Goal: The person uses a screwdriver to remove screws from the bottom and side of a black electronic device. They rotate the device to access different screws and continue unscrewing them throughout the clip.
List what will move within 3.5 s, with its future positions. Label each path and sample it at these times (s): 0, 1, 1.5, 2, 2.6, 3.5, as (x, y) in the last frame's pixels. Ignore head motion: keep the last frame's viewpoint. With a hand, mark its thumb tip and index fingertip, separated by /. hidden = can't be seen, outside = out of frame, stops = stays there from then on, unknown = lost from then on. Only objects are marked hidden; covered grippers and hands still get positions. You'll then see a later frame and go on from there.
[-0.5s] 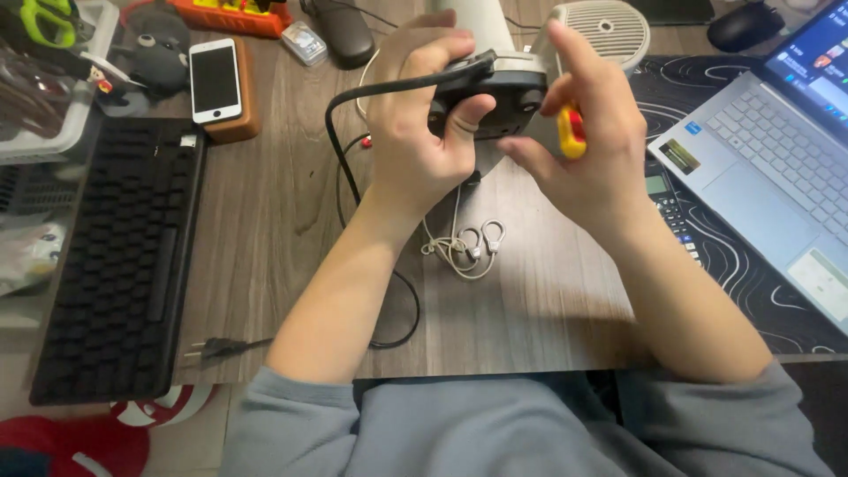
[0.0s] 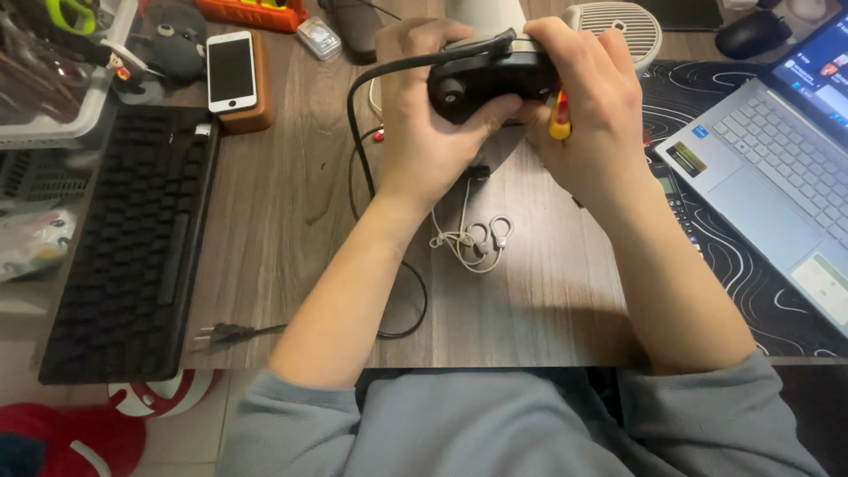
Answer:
yellow and red screwdriver: (560, 111) (622, 174) (597, 173) (600, 166) (596, 139) (605, 135)
left hand: (518, 99)/(467, 42) (504, 72)/(430, 27) (502, 71)/(430, 27) (497, 67)/(427, 20) (497, 61)/(427, 13) (495, 57)/(423, 9)
right hand: (522, 87)/(531, 39) (603, 180)/(638, 188) (573, 193)/(610, 192) (593, 238)/(620, 198) (605, 181)/(598, 183) (595, 168)/(617, 153)

